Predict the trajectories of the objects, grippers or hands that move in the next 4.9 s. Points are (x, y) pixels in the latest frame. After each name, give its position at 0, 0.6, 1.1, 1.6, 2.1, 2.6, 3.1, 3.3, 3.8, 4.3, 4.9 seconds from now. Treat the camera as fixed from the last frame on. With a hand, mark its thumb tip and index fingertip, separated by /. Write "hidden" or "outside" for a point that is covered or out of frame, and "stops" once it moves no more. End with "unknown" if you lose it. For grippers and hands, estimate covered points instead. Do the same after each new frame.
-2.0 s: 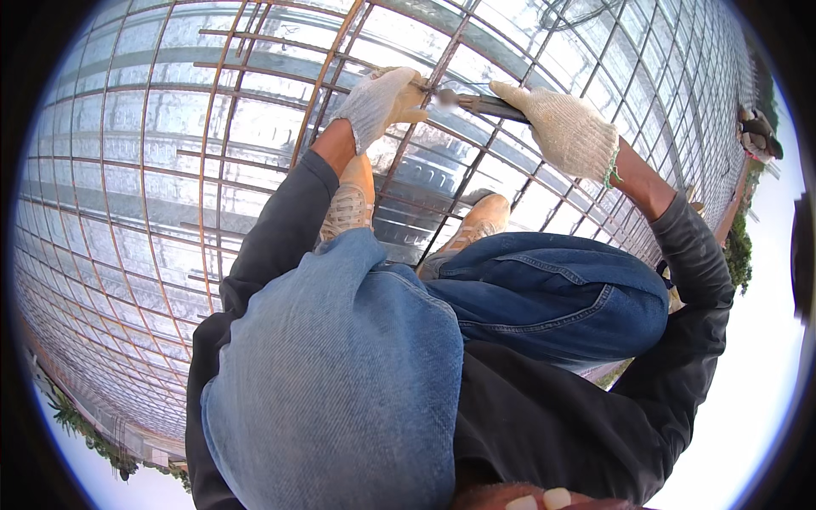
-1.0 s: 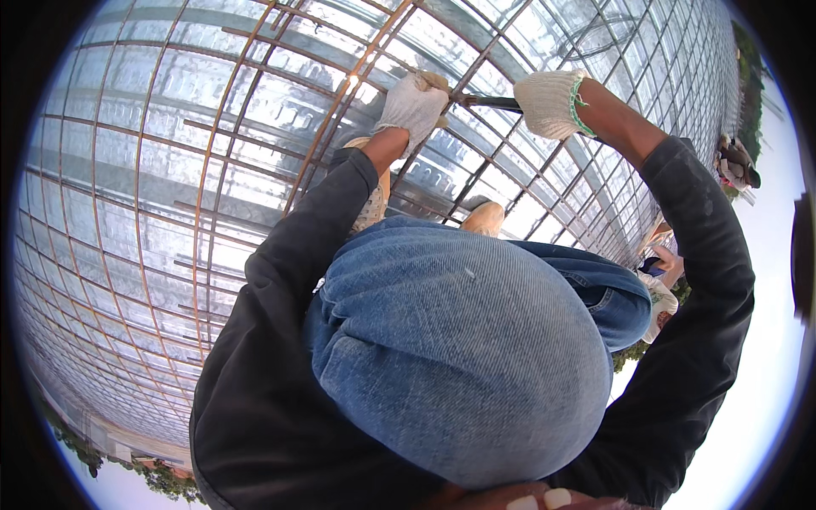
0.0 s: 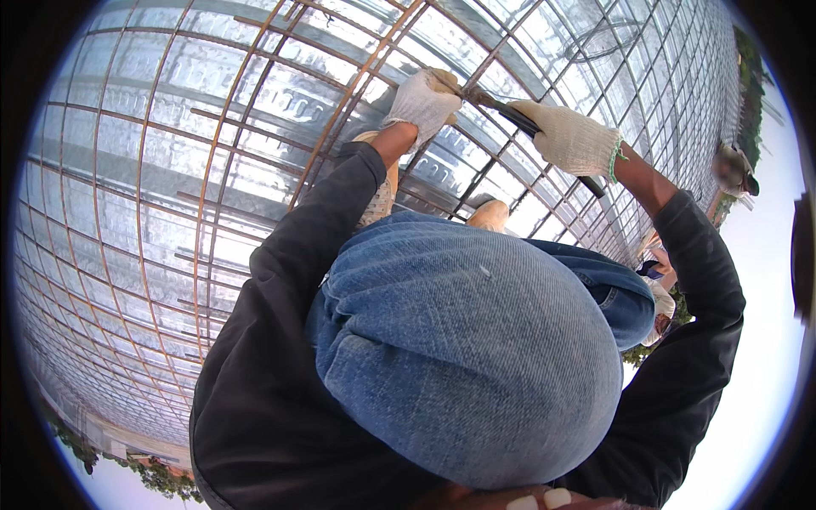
long black-handled pincers: (525, 124) (530, 116) (532, 117) (533, 99) (526, 121) (530, 126) (536, 104) (534, 111) (543, 121) (548, 105) (549, 98)
left hand: (457, 100)/(454, 86) (467, 102)/(457, 90) (459, 107)/(449, 88) (453, 97)/(449, 91) (453, 93)/(451, 89) (450, 94)/(448, 92) (455, 92)/(450, 88) (453, 113)/(440, 95) (535, 126)/(554, 98) (545, 133)/(557, 83) (553, 121)/(556, 77)
right hand: (537, 132)/(513, 105) (539, 115)/(507, 97) (517, 114)/(531, 119) (555, 110)/(558, 93) (548, 140)/(558, 130) (544, 145)/(563, 166) (534, 100)/(549, 114) (541, 120)/(563, 121) (558, 139)/(561, 151) (584, 106)/(576, 91) (561, 107)/(568, 97)

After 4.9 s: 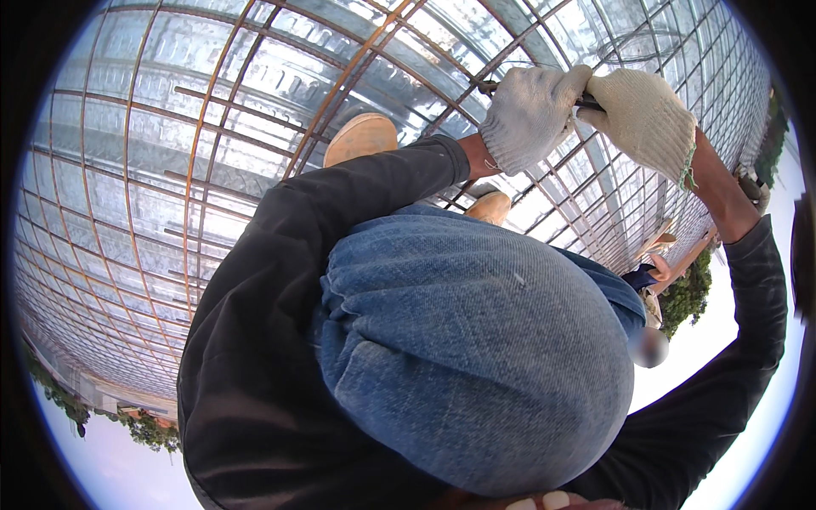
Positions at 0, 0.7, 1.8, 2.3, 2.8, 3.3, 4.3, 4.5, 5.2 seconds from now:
long black-handled pincers: (574, 99) (576, 115) (565, 80) (556, 91) (569, 104) (575, 94) (577, 105) (577, 92) (576, 92)
left hand: (574, 125)/(586, 80) (586, 131)/(579, 106) (576, 118)/(555, 108) (564, 33)/(558, 17) (574, 120)/(568, 96) (562, 103)/(560, 88) (565, 123)/(558, 105) (560, 116)/(559, 101) (572, 137)/(558, 107)
right hand: (586, 112)/(595, 102) (579, 129)/(595, 135) (598, 85)/(588, 48) (588, 110)/(600, 99) (581, 120)/(598, 117) (595, 112)/(605, 88) (598, 129)/(607, 120) (603, 96)/(590, 66) (596, 117)/(620, 129)

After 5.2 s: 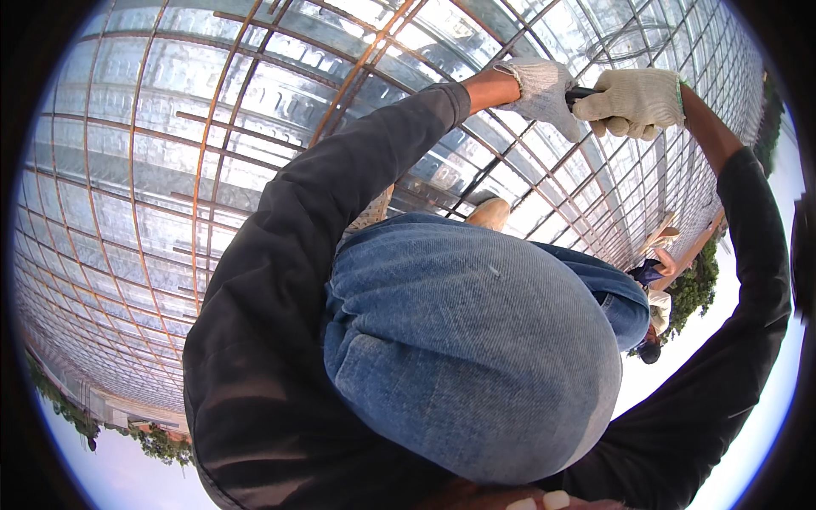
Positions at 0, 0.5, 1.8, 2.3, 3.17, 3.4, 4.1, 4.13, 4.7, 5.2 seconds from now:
long black-handled pincers: (566, 96) (555, 108) (564, 120) (554, 121) (549, 112) (549, 109) (560, 114) (559, 111) (556, 107) (553, 116)
short piece of thin tie wire: hidden hidden hidden hidden hidden hidden hidden hidden (569, 53) (544, 48)
left hand: (565, 141)/(550, 112) (551, 99)/(540, 60) (483, 25)/(459, 36) (481, 24)/(459, 34) (483, 26)/(468, 39) (479, 25)/(463, 36) (479, 31)/(464, 40) (478, 31)/(464, 40) (468, 32)/(451, 33) (488, 41)/(471, 31)
right hand: (587, 120)/(612, 130) (566, 142)/(598, 135) (590, 68)/(602, 56) (560, 54)/(572, 41) (573, 50)/(569, 42) (559, 58)/(562, 56) (595, 58)/(585, 50) (596, 59)/(586, 51) (566, 56)/(558, 53) (552, 57)/(545, 52)

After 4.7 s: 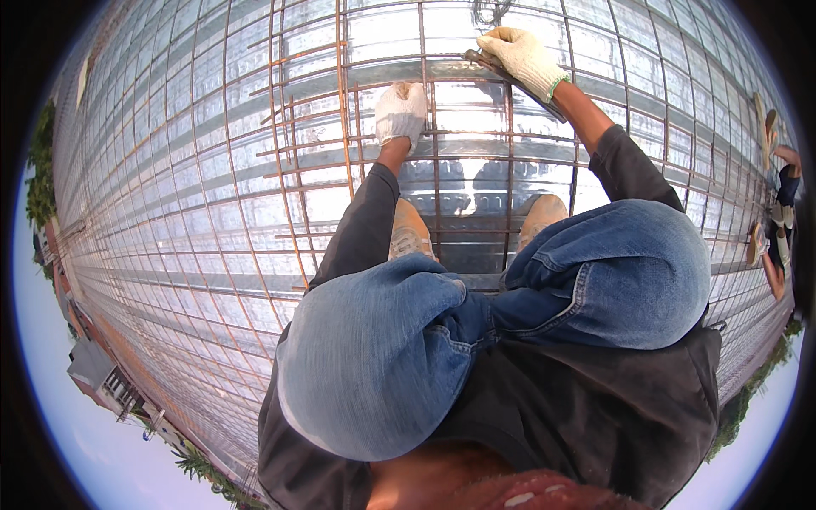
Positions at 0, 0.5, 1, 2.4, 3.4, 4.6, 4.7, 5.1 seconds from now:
long black-handled pincers: (518, 83) (513, 91) (515, 95) (516, 183) (496, 184) stops
short piece of thin tie wire: (482, 36) (454, 54) (459, 58) (512, 65) (444, 130) (461, 73) (448, 81) (435, 86)
left hand: (419, 90)/(416, 98) (426, 86)/(418, 88) (447, 93)/(435, 93) (532, 174)/(507, 188) (415, 123)/(423, 121) (418, 109)/(400, 95) (419, 107)/(400, 94) (415, 103)/(409, 102)
right hand: (478, 41)/(481, 43) (459, 55)/(464, 54) (471, 55)/(479, 59) (519, 69)/(525, 65) (457, 123)/(457, 119) (471, 68)/(478, 65) (460, 73)/(466, 70) (446, 77)/(457, 77)

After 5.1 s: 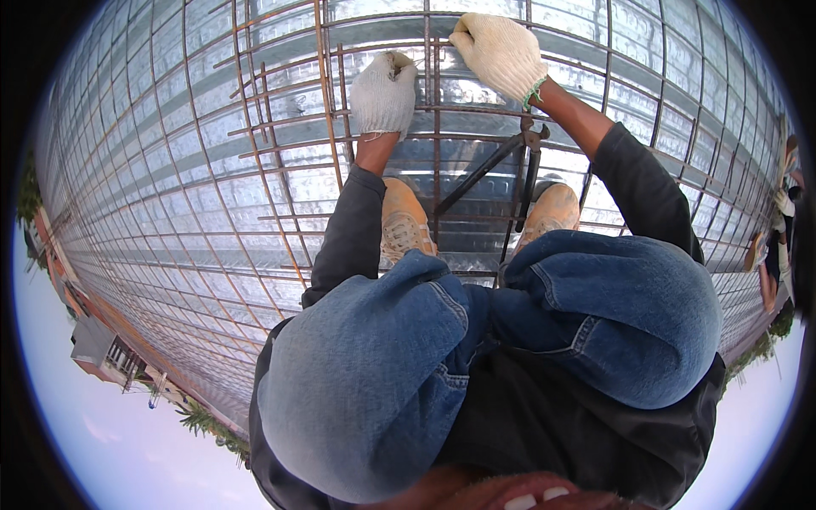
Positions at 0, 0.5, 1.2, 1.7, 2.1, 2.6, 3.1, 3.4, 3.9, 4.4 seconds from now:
left hand: (413, 66)/(406, 63) (419, 53)/(416, 36) (427, 47)/(423, 34) (432, 37)/(421, 32) (430, 58)/(422, 35) (441, 57)/(423, 33) (433, 57)/(422, 36) (429, 53)/(417, 33) (430, 49)/(417, 33) (436, 48)/(417, 37)
right hand: (454, 36)/(466, 36) (431, 53)/(452, 44) (442, 58)/(455, 48) (432, 64)/(445, 53) (436, 69)/(443, 54) (435, 53)/(436, 48) (472, 32)/(428, 46) (469, 28)/(433, 39) (490, 28)/(456, 33) (458, 62)/(471, 28)

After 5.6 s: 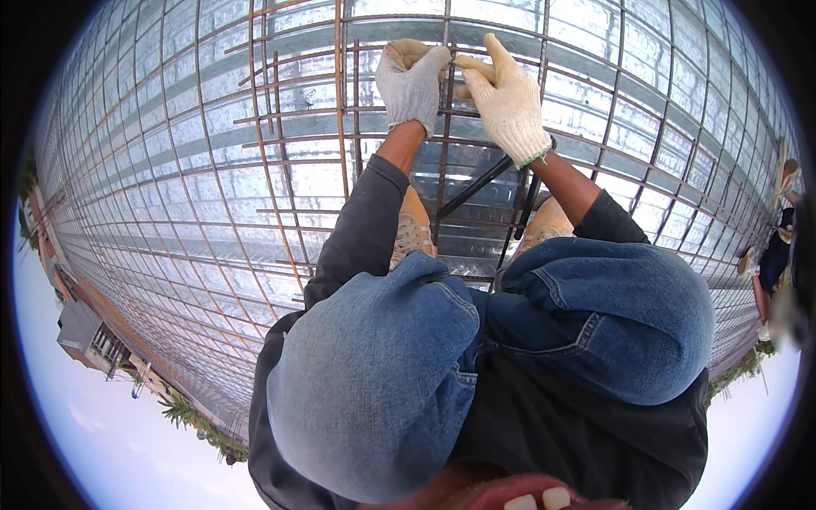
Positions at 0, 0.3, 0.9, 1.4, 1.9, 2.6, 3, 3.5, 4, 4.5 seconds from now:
long black-handled pincers: (509, 175) (509, 175) (509, 175) (509, 175) (509, 175) (509, 175) (509, 175) (510, 173) (519, 177) (491, 153)
short piece of thin tie wire: (451, 56) (452, 51) (444, 48) (447, 49) (446, 49) (444, 52) (433, 64) hidden hidden hidden
left hand: (445, 50)/(429, 47) (446, 55)/(435, 51) (448, 55)/(436, 54) (448, 57)/(427, 54) (436, 54)/(412, 61) (442, 34)/(419, 34) (468, 14)/(447, 8) (470, 132)/(455, 123) (524, 169)/(499, 135) (454, 127)/(520, 120)
right hand: (474, 73)/(490, 39) (471, 60)/(474, 22) (451, 48)/(444, 35) (448, 41)/(444, 34) (454, 45)/(455, 39) (454, 63)/(448, 66) (404, 99)/(419, 90) (520, 196)/(539, 198) (529, 188)/(534, 173) (505, 203)/(502, 156)

